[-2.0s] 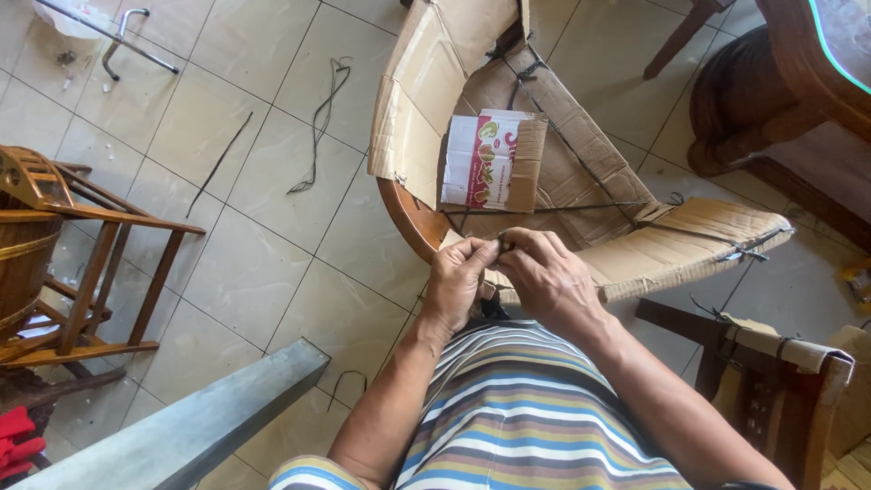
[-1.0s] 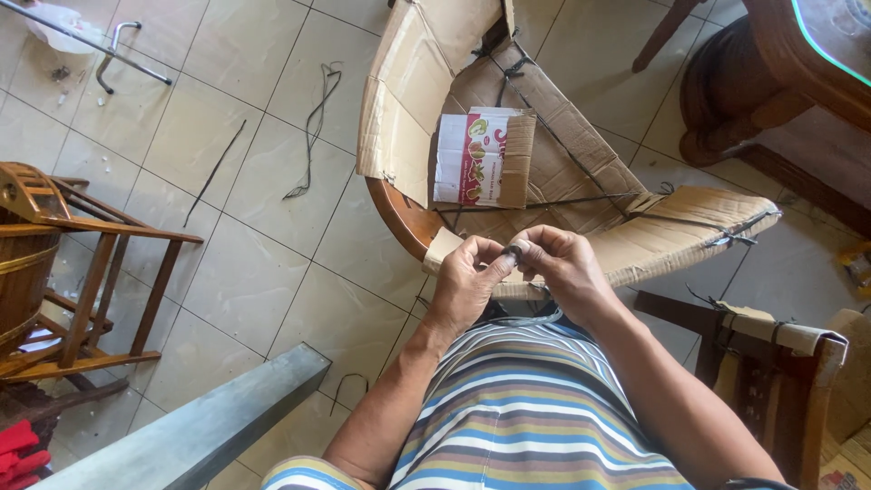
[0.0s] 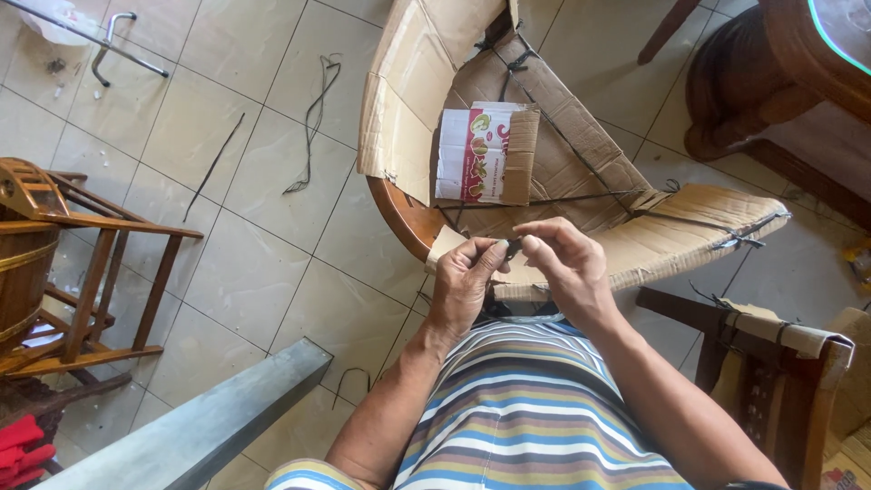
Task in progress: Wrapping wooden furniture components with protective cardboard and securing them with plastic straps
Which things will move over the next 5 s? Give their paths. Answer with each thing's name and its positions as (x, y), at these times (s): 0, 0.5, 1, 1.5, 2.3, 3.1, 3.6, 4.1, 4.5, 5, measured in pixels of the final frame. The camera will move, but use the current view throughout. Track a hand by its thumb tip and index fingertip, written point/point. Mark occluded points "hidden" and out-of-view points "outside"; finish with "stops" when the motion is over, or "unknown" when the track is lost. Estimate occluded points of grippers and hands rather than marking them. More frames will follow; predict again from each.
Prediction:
dark gray plastic strap: (512, 248) (513, 253) (514, 256) (523, 259) (517, 251) (508, 261) (513, 278) (517, 267) stops
left hand: (506, 243)/(509, 246) (512, 266)/(514, 264) (503, 255)/(514, 272) (528, 267)/(526, 264) (514, 256)/(515, 268) (519, 252)/(524, 273) (511, 268)/(514, 295) (508, 270)/(515, 284) (522, 274)/(522, 273) (521, 268)/(522, 266)
right hand: (525, 244)/(519, 232) (526, 236)/(524, 243) (523, 241)/(524, 242) (526, 241)/(527, 246) (537, 237)/(527, 241) (504, 273)/(503, 232) (519, 268)/(524, 266) (540, 254)/(523, 238) (528, 257)/(529, 260) (528, 250)/(526, 261)

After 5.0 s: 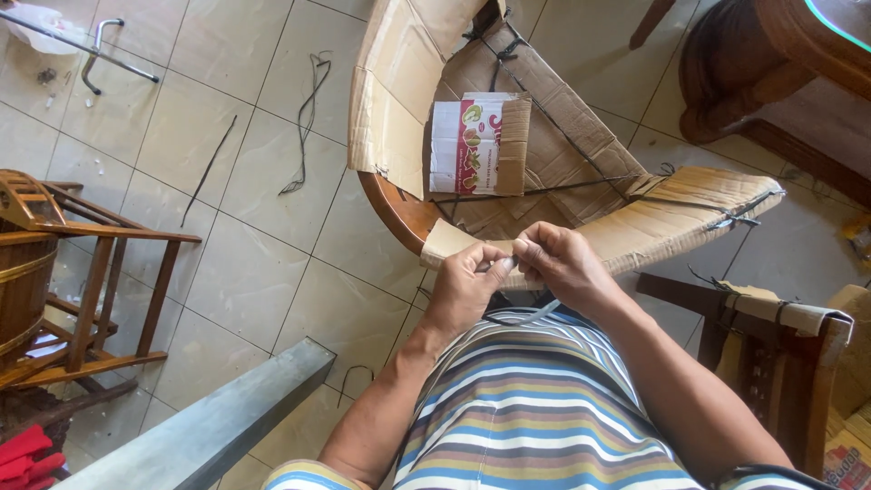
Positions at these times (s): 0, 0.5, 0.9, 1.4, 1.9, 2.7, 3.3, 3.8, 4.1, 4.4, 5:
dark gray plastic strap: (513, 261) (512, 269) (522, 279) (501, 268) (505, 271) (511, 289) (515, 267) (505, 268) (553, 215) (576, 227) (564, 228)
left hand: (511, 260)/(513, 258) (508, 268)/(510, 284) (513, 277)/(515, 295) (490, 273)/(494, 283) (503, 276)/(504, 279) (504, 282)/(507, 298) (488, 279)/(493, 291) (499, 276)/(499, 284) (413, 243)/(413, 252) (394, 247)/(382, 257) (313, 225)/(318, 252)
right hand: (517, 242)/(517, 253) (518, 268)/(513, 265) (534, 273)/(536, 276) (560, 246)/(547, 231) (516, 261)/(513, 259) (515, 280)/(520, 283) (555, 249)/(534, 237) (517, 261)/(519, 267) (719, 180)/(700, 205) (832, 203)/(815, 211) (857, 212)/(831, 220)

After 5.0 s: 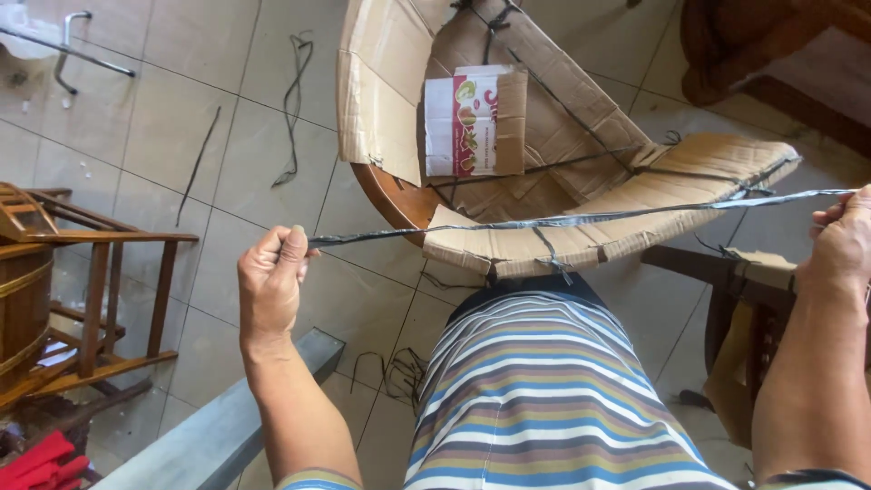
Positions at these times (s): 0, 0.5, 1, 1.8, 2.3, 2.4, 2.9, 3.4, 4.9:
dark gray plastic strap: (565, 220) (475, 275) (385, 134) (264, 111) (319, 72) (331, 70) (376, 71) (332, 58) hidden
curved brown cardboard sleeve: (384, 71) (384, 71) (384, 71) (384, 71) (384, 71) (384, 71) (384, 71) (384, 71) outside
left hand: (300, 232)/(307, 259) (458, 263)/(456, 288) (379, 239)/(376, 231) (178, 218)/(187, 239) (184, 118)/(197, 133) (196, 89)/(204, 103) outside outside outside
right hand: outside/(844, 200) (490, 294)/(481, 225) (443, 178)/(426, 203) (393, 108)/(437, 95) (453, 66)/(473, 88) (461, 80)/(469, 108) (448, 146)/(455, 176) (405, 213)/(401, 233) (290, 142)/(296, 154)

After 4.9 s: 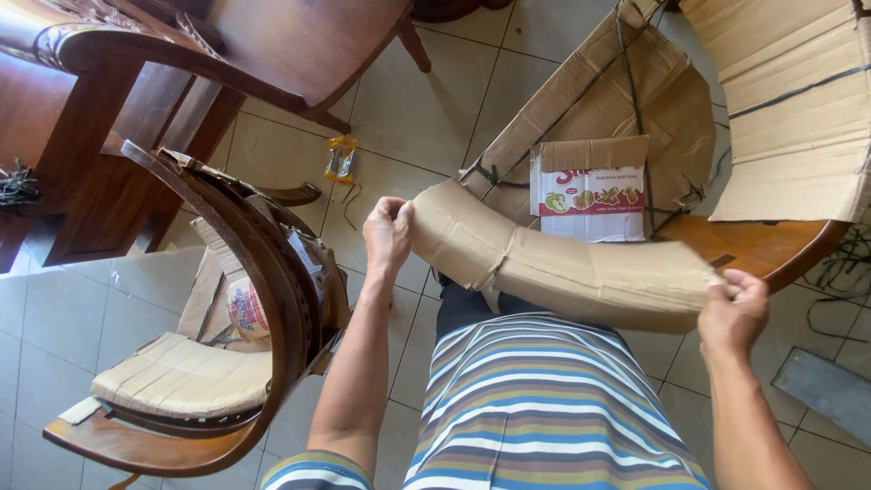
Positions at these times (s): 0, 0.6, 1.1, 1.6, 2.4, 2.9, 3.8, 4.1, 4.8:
dark gray plastic strap: hidden hidden (417, 325) (430, 264) (555, 214) (538, 268) (553, 230) (560, 234) (500, 246)
left hand: (408, 207)/(407, 208) (397, 248)/(386, 244) (403, 322)/(395, 318) (402, 255)/(394, 249) (472, 250)/(479, 279) (488, 266)/(495, 238) (369, 232)/(389, 234) (416, 241)/(422, 241) (459, 259)/(467, 268)
right hand: (718, 284)/(730, 274) (463, 255)/(475, 189) (434, 232)/(423, 204) (467, 251)/(465, 271) (652, 123)/(622, 145) (529, 231)/(521, 253) (664, 207)/(661, 221) (664, 209)/(667, 194) (525, 242)/(518, 248)

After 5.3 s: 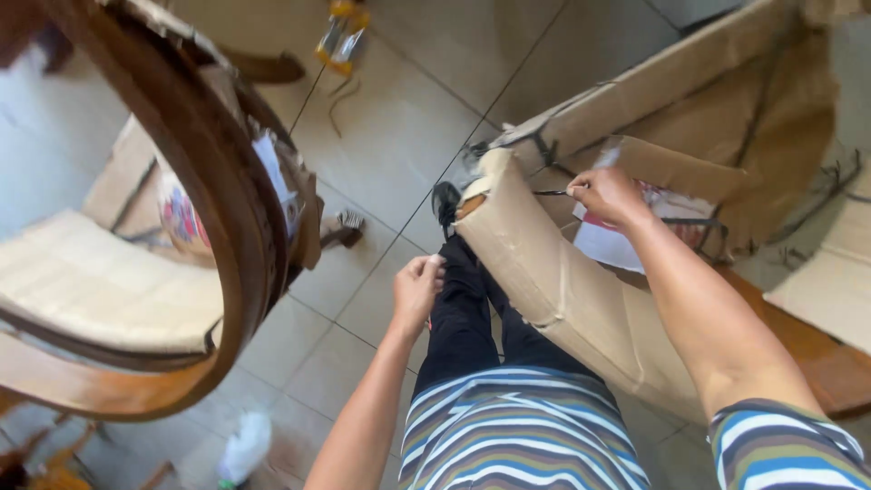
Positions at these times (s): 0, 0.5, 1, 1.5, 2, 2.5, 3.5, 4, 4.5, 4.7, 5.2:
dark gray plastic strap: (547, 193) (544, 197) (507, 209) (479, 265) (573, 203) (523, 249) (499, 246) (525, 249) (513, 258) (502, 264) (505, 264)
left hand: (437, 260)/(442, 263) (528, 208)/(511, 180) (457, 233)/(460, 237) (439, 276)/(444, 283) (483, 252)/(482, 254) (511, 254)/(521, 252) (506, 252)/(505, 248) (509, 250)/(506, 256) (498, 239)/(496, 254) stops
right hand: (573, 194)/(569, 192) (566, 184)/(566, 187) (603, 175)/(611, 187) (602, 207)/(598, 215) (595, 199)/(584, 202) (533, 245)/(533, 252) (521, 247)/(518, 247) (556, 238)/(555, 225) (516, 265)/(518, 248) (503, 274)/(502, 261) (507, 262)/(511, 259)

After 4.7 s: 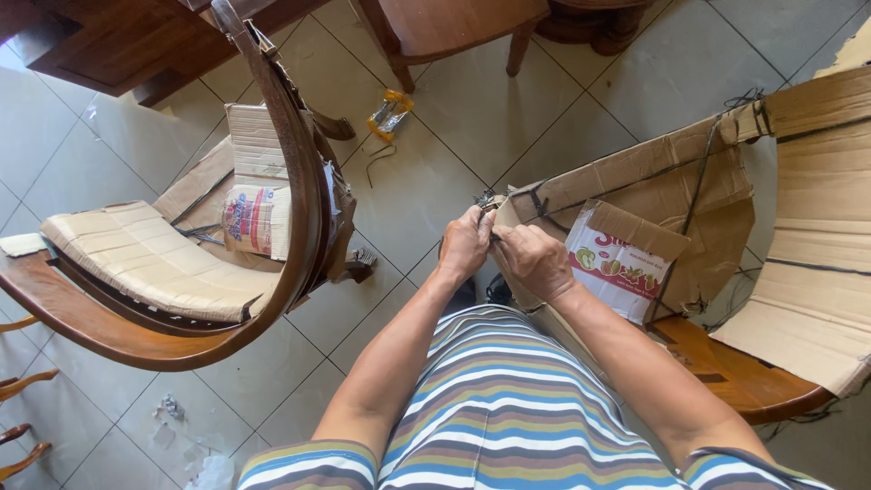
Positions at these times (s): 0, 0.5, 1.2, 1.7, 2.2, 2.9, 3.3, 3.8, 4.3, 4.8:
dark gray plastic strap: (493, 235) (496, 234) (495, 245) (504, 244) (514, 236) (539, 224) (523, 225) (515, 232) (519, 213) (512, 229)
left hand: (492, 215)/(488, 229) (495, 212)/(489, 227) (477, 207)/(479, 200) (498, 246)/(489, 244) (489, 245)/(477, 265) (515, 217)/(516, 228) (517, 235)/(521, 231) (514, 228)/(515, 223) (518, 240)/(512, 203) (511, 242)/(511, 205)
right hand: (492, 242)/(494, 231) (498, 233)/(501, 231) (508, 249)/(504, 248) (506, 250)/(499, 254) (542, 228)/(540, 230) (570, 218)/(566, 226) (538, 205)/(523, 199) (522, 231)/(518, 231) (526, 229)/(527, 226) (518, 236)/(514, 230)

